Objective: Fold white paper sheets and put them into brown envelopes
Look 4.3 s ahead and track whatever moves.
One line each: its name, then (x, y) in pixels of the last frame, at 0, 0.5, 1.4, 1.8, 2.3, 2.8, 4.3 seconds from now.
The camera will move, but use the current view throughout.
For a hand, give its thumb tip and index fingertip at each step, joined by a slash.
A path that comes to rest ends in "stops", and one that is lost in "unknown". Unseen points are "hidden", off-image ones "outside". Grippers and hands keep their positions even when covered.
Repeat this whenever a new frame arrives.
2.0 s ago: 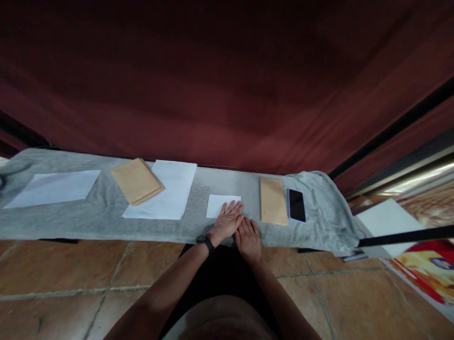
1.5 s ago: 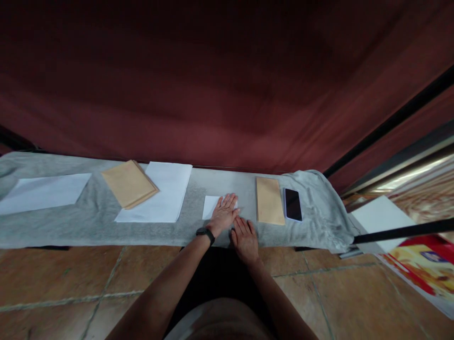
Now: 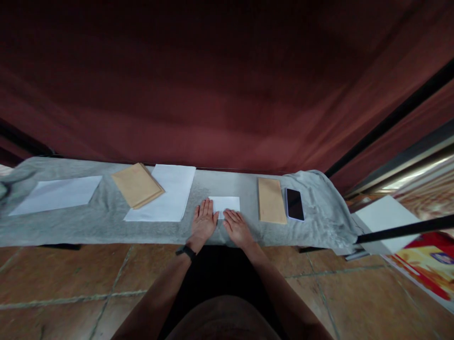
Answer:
left hand: (216, 214)/(211, 201) (216, 213)/(211, 202) (207, 222)/(215, 216) (212, 214)/(215, 215) (215, 213)/(211, 205) unknown
right hand: (225, 223)/(223, 213) (233, 210)/(234, 199) (234, 221)/(233, 209) (237, 217)/(233, 212) (240, 202)/(238, 205) (239, 205)/(240, 196) (219, 214)/(222, 205)

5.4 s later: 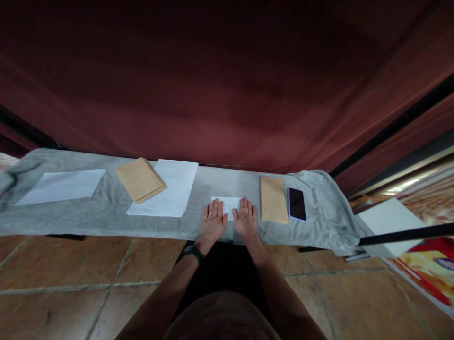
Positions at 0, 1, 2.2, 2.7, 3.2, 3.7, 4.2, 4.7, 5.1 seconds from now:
left hand: (225, 216)/(222, 203) (231, 211)/(224, 198) (226, 214)/(222, 202) (227, 214)/(222, 202) (227, 220)/(227, 207) (232, 231)/(235, 218) (229, 231)/(234, 218) (229, 233)/(226, 216) (228, 223)/(225, 210)
right hand: (235, 211)/(242, 201) (238, 211)/(242, 200) (230, 210)/(236, 200) (235, 215)/(238, 204) (237, 220)/(240, 207) (239, 221)/(241, 209) (231, 229)/(233, 216) (234, 231)/(238, 216) (236, 231)/(240, 217)

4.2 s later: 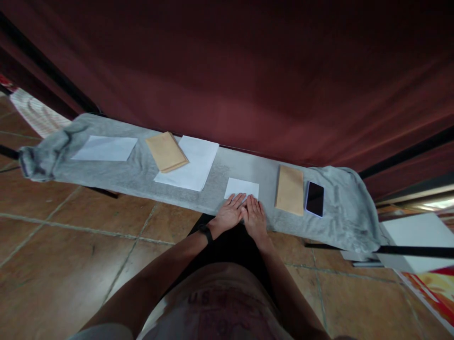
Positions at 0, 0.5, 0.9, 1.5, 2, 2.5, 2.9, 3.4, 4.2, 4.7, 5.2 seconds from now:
left hand: (242, 211)/(248, 201) (242, 214)/(240, 198) (243, 204)/(241, 192) (252, 194)/(249, 183) (240, 195)/(238, 182) (241, 194)/(237, 182) (242, 195)/(238, 182) (240, 195)/(238, 182) (235, 207)/(235, 193) (250, 209)/(252, 199) (260, 200)/(259, 189)
right hand: (244, 210)/(248, 198) (247, 212)/(253, 200) (249, 213)/(254, 200) (250, 212)/(254, 200) (246, 197)/(248, 189) (250, 193)/(254, 184) (254, 193)/(259, 183) (242, 201)/(247, 191) (247, 202)/(253, 191) (252, 215)/(249, 204) (251, 214)/(250, 205)

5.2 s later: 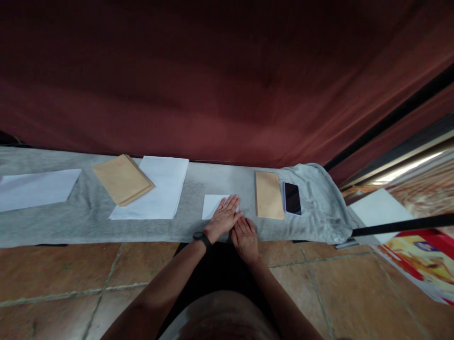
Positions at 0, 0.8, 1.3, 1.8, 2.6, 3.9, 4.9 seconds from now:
left hand: (241, 214)/(239, 201) (234, 224)/(235, 211) (209, 208)/(208, 196) unknown
right hand: (234, 231)/(231, 221) (235, 232)/(231, 222) (234, 230)/(232, 218) (234, 230)/(233, 218) (230, 213)/(224, 212) (227, 216)/(227, 205) (218, 215)/(218, 203)

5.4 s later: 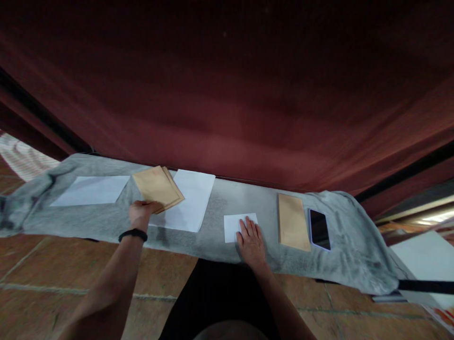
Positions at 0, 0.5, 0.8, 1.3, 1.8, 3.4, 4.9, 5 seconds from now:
brown envelope: (168, 206) (178, 228) (211, 239) (217, 243) (223, 252) (237, 251) (236, 254) (233, 254)
right hand: (240, 234)/(241, 221) (241, 234)/(241, 223) (236, 243)/(229, 243) (238, 246)/(235, 246) (252, 250)/(244, 246) unknown

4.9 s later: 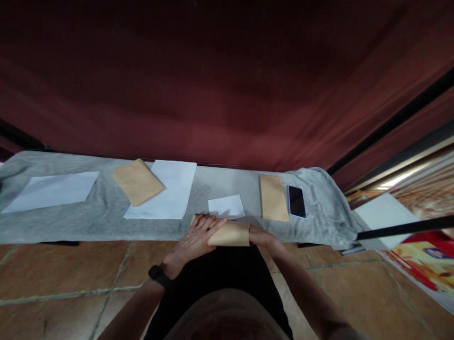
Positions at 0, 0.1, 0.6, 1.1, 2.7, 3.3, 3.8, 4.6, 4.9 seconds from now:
folded white paper sheet: (226, 207) (226, 207) (226, 207) (226, 207) (230, 205) (239, 209) stops
brown envelope: (219, 232) (217, 233) (203, 227) (203, 227) (184, 231) (185, 230) (186, 230) (182, 230) (182, 231)
left hand: (213, 243)/(225, 219) (212, 243)/(223, 218) (201, 238)/(206, 213) (209, 246)/(213, 212) (191, 242)/(188, 214) (193, 239)/(188, 213) (194, 238)/(190, 212) (191, 237)/(184, 212) (190, 239)/(184, 213)
right hand: (235, 228)/(232, 223) (237, 231)/(234, 229) (237, 234)/(232, 234) (235, 234)/(234, 238) (244, 205)/(241, 208) (255, 205)/(251, 205) (257, 201)/(252, 201) (223, 225)/(231, 210) (232, 226)/(234, 213)

